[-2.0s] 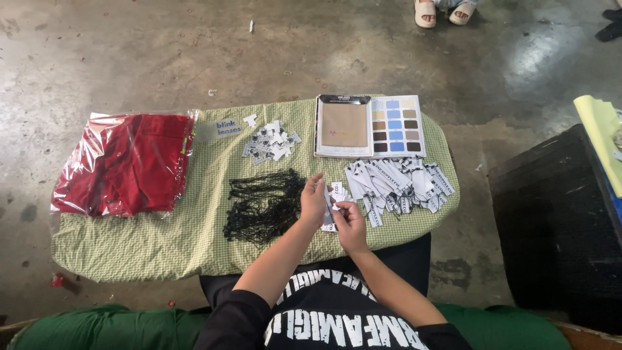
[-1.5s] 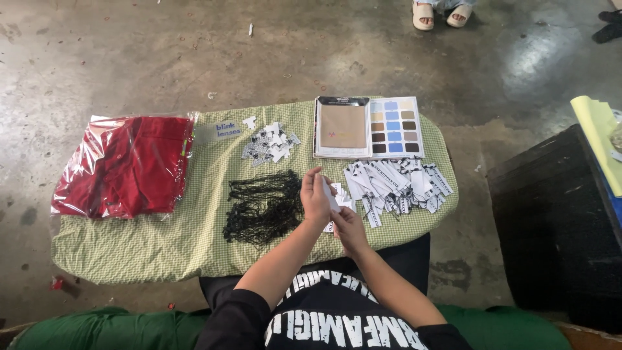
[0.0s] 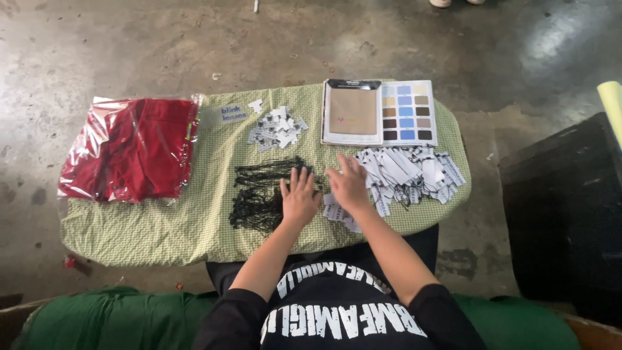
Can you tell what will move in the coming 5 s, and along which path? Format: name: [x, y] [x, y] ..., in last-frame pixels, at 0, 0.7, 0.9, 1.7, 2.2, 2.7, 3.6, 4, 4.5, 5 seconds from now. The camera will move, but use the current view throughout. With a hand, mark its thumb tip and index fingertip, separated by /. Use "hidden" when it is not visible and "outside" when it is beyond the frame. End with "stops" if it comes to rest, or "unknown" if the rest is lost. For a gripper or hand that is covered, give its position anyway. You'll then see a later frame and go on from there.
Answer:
white paper hang tag: [344, 194] [344, 194] [344, 194] [348, 191] [354, 192] [347, 190] [355, 186] [357, 187] [353, 194] [350, 200]
black tag string: hidden [364, 173] [384, 168] [397, 188] [363, 202] [372, 202] [368, 179] [361, 176] [356, 182] [345, 179]
left hand: [320, 194]/[312, 175] [323, 199]/[312, 177] [326, 196]/[313, 173] [344, 202]/[343, 202] [355, 198]/[354, 199] [347, 204]/[345, 193] [349, 178]/[348, 170] [354, 183]/[357, 171] [348, 184]/[352, 182] [330, 163]/[333, 163]
right hand: [333, 178]/[328, 171] [371, 162]/[369, 164] [385, 164]/[384, 166] [391, 188]/[397, 181] [362, 203]/[362, 202] [372, 203]/[373, 201] [368, 176]/[368, 176] [364, 175]/[364, 177] [357, 185]/[358, 183] [359, 193]/[356, 194]

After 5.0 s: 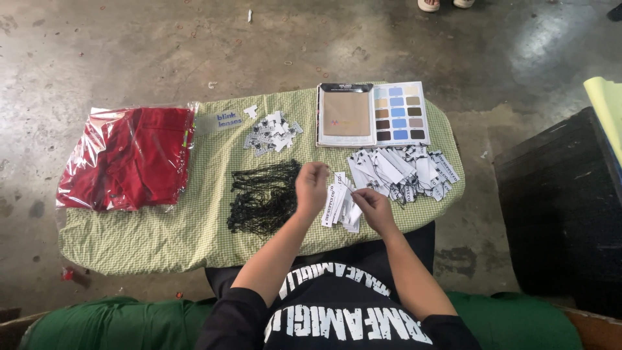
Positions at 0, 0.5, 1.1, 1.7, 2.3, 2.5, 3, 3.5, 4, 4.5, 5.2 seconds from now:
white paper hang tag: [346, 204] [354, 204] [341, 202] [334, 182] [352, 187] [349, 186] [404, 161] [403, 157] hidden hidden hidden
black tag string: [340, 184] [357, 194] [343, 195] [336, 190] hidden hidden hidden hidden hidden hidden hidden
black tag string: hidden hidden hidden hidden hidden hidden hidden hidden hidden [376, 166] [342, 197]
left hand: [324, 168]/[327, 168] [355, 208]/[350, 198] [338, 194]/[338, 189] [331, 174]/[337, 180] [354, 185]/[362, 185] [346, 184]/[350, 177] [319, 183]/[315, 177] [316, 188]/[307, 169] [325, 201]/[313, 175] [311, 178]/[310, 179] [338, 198]/[337, 197]
right hand: [354, 197]/[351, 198] [361, 184]/[357, 186] [349, 196]/[348, 196] [333, 231]/[331, 227] [347, 202]/[344, 203] [356, 200]/[357, 209] [416, 169]/[413, 180] [373, 167]/[374, 161] [320, 177]/[324, 178] [374, 161]/[374, 163] [347, 198]/[343, 198]

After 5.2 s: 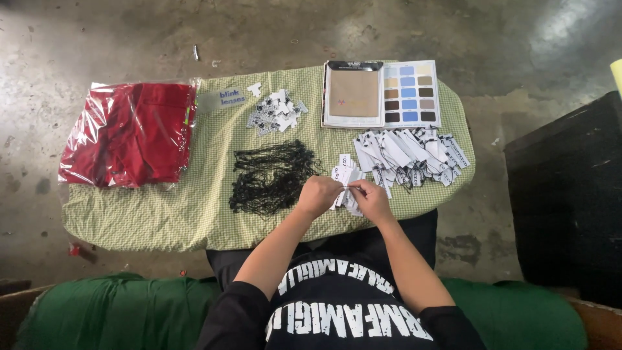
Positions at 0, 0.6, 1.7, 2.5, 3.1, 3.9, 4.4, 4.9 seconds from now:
white paper hang tag: [342, 192] [333, 187] [339, 178] [347, 172] [345, 171] [341, 181] [345, 195] [354, 190]
black tag string: [347, 187] [356, 184] [332, 184] [335, 184] [336, 183] [336, 183] [335, 181] [355, 186]
left hand: [342, 188]/[342, 187] [323, 196]/[324, 190] [326, 184]/[333, 178] [331, 181]/[336, 175] [330, 183]/[336, 175] [330, 181]/[337, 183] [316, 168]/[321, 172] [299, 166]/[306, 174]
right hand: [351, 188]/[348, 188] [359, 182]/[355, 186] [334, 182]/[334, 182] [338, 181]/[336, 183] [340, 181]/[339, 182] [341, 184]/[340, 187] [345, 192]/[346, 192] [365, 199]/[364, 200]

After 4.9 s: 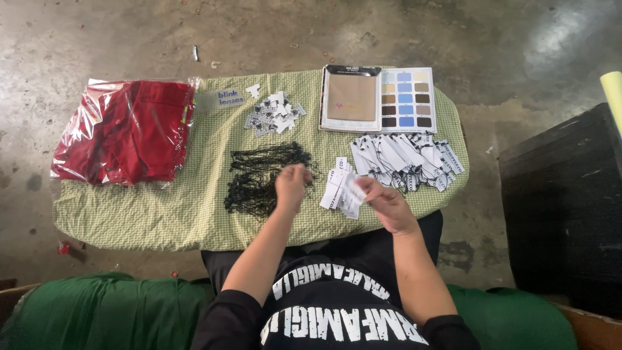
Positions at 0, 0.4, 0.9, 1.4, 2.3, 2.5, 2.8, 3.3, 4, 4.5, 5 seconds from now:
white paper hang tag: [356, 191] [370, 182] [356, 186] [352, 183] [411, 151] [412, 150] [414, 151] hidden hidden hidden hidden
black tag string: [357, 187] [377, 170] [357, 181] hidden hidden hidden hidden hidden hidden hidden hidden
black tag string: hidden hidden hidden hidden hidden hidden hidden hidden [319, 169] [355, 176] [335, 199]
left hand: [300, 167]/[308, 174] [347, 208]/[347, 211] [350, 184]/[352, 186] [340, 180]/[343, 181] [333, 202]/[330, 195] [333, 206]/[332, 198] [336, 206]/[332, 198] [345, 207]/[331, 183] [347, 207]/[331, 184] [344, 207]/[331, 184] [335, 203]/[335, 200]
right hand: [366, 200]/[365, 201] [376, 171]/[379, 167] [356, 184]/[355, 177] [355, 190]/[356, 180] [420, 160]/[420, 166] [420, 159]/[425, 165] [423, 162]/[430, 169] [386, 153]/[392, 150] [321, 166]/[326, 168] [377, 141]/[377, 146] [342, 199]/[346, 206]

